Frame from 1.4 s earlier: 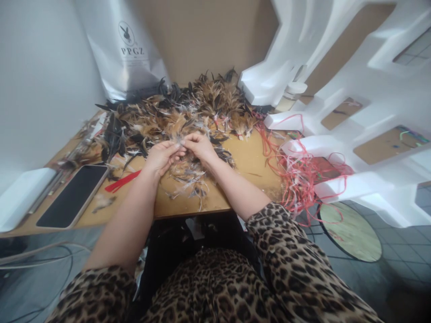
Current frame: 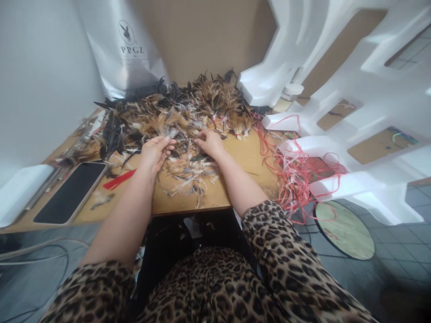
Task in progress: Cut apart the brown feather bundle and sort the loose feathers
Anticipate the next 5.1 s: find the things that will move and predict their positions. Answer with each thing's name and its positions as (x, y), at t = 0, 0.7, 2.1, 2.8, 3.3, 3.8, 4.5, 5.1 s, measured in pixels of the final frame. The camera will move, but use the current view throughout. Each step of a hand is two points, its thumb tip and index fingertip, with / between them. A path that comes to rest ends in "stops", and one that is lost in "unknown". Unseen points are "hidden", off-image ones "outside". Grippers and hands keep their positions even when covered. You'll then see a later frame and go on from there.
slender tan feather: (195, 134) (191, 139) (182, 136) (175, 140) hidden hidden hidden hidden
left hand: (171, 137)/(170, 140) (172, 139)/(171, 140) (170, 138)/(170, 136) (171, 138)/(171, 138) (176, 140)/(176, 142) (175, 139)/(173, 141) (177, 141)/(175, 143) (179, 141)/(176, 143)
right hand: (196, 140)/(198, 138) (192, 139)/(195, 145) (184, 134)/(185, 134) (182, 147)/(182, 148) (179, 147)/(181, 150) (181, 141)/(180, 142) (179, 144)/(176, 144) (176, 145)/(177, 147)

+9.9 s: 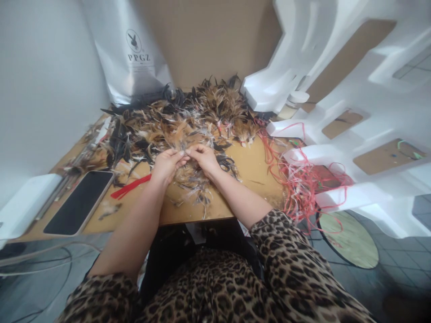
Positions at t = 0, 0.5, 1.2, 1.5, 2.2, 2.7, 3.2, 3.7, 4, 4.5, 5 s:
bunch of brown feathers: (181, 138) (181, 138) (183, 139) (185, 137) (188, 139) (179, 138) (172, 137) (171, 135) (177, 135) stops
brown feather with pale down: hidden hidden hidden hidden hidden hidden hidden (211, 141) (211, 135) (195, 140) (190, 141)
left hand: (186, 152)/(184, 153) (186, 153)/(185, 152) (189, 154)/(189, 155) (188, 156)/(188, 159) (190, 157)/(191, 158) (184, 152)/(185, 151) (179, 147)/(180, 148) (178, 146)/(179, 147) (183, 148)/(183, 149) stops
right hand: (187, 150)/(190, 153) (188, 148)/(191, 150) (188, 150)/(188, 150) (187, 152)/(187, 153) (186, 151)/(191, 155) (183, 157)/(181, 148) (192, 147)/(191, 139) (213, 144)/(213, 145) (213, 143)/(213, 145) (188, 144)/(196, 151) (188, 147)/(192, 150)

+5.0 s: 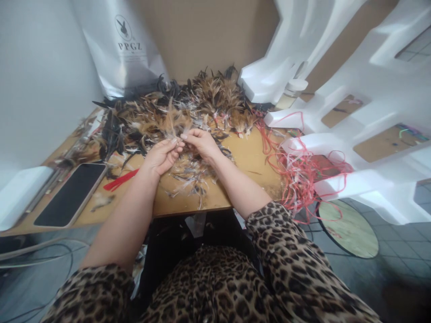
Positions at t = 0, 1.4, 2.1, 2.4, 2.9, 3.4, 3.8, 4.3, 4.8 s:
brown feather with pale down: hidden (205, 123) (174, 132) hidden hidden hidden hidden hidden hidden
right hand: (181, 135)/(186, 139) (208, 127)/(206, 130) (179, 137)/(179, 140) (176, 141)/(184, 149) (177, 140)/(184, 145) (181, 135)/(184, 139) (180, 139)/(182, 140) (184, 137)/(186, 139) (203, 139)/(205, 143)

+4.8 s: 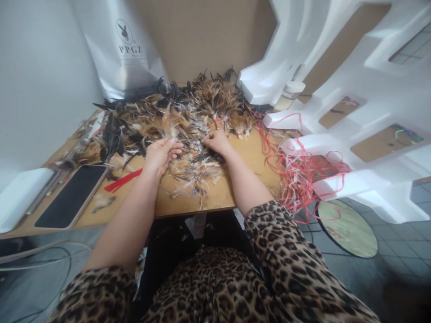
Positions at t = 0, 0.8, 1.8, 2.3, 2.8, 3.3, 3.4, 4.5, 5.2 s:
small grey-brown feather: (201, 141) (193, 135) (186, 146) (185, 143) (185, 146) (186, 140) (185, 138) hidden hidden
left hand: (177, 139)/(178, 142) (178, 141)/(178, 143) (179, 142)/(180, 142) (179, 141)/(178, 142) (179, 141)/(180, 141) (178, 142)/(179, 142) (181, 144)/(182, 143) (182, 145)/(181, 147) (175, 143)/(176, 143)
right hand: (202, 141)/(205, 144) (193, 136)/(197, 137) (187, 150)/(188, 147) (186, 147)/(188, 142) (182, 151)/(185, 150) (185, 139)/(189, 141) (185, 137)/(190, 140) (184, 137)/(188, 143) (187, 132)/(191, 138)

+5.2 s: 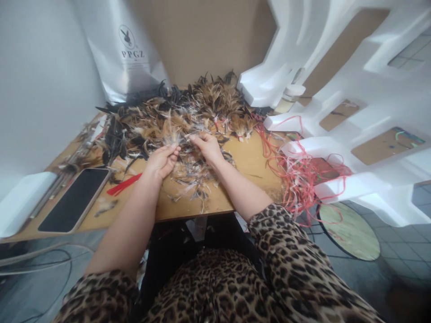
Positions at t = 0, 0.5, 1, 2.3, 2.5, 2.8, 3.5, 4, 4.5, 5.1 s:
left hand: (177, 146)/(178, 147) (175, 144)/(175, 144) (180, 148)/(182, 146) (182, 146)/(182, 148) (181, 146)/(182, 148) (182, 146)/(182, 148) (185, 149)/(186, 150) (175, 142)/(176, 144) (176, 142)/(175, 145) (178, 144)/(179, 145)
right hand: (189, 136)/(193, 142) (184, 145)/(185, 147) (184, 144)/(185, 146) (182, 142)/(187, 146) (182, 143)/(185, 145) (183, 143)/(185, 146) (184, 141)/(188, 144) (186, 156)/(185, 156) (187, 152)/(186, 154) (188, 149)/(189, 150)

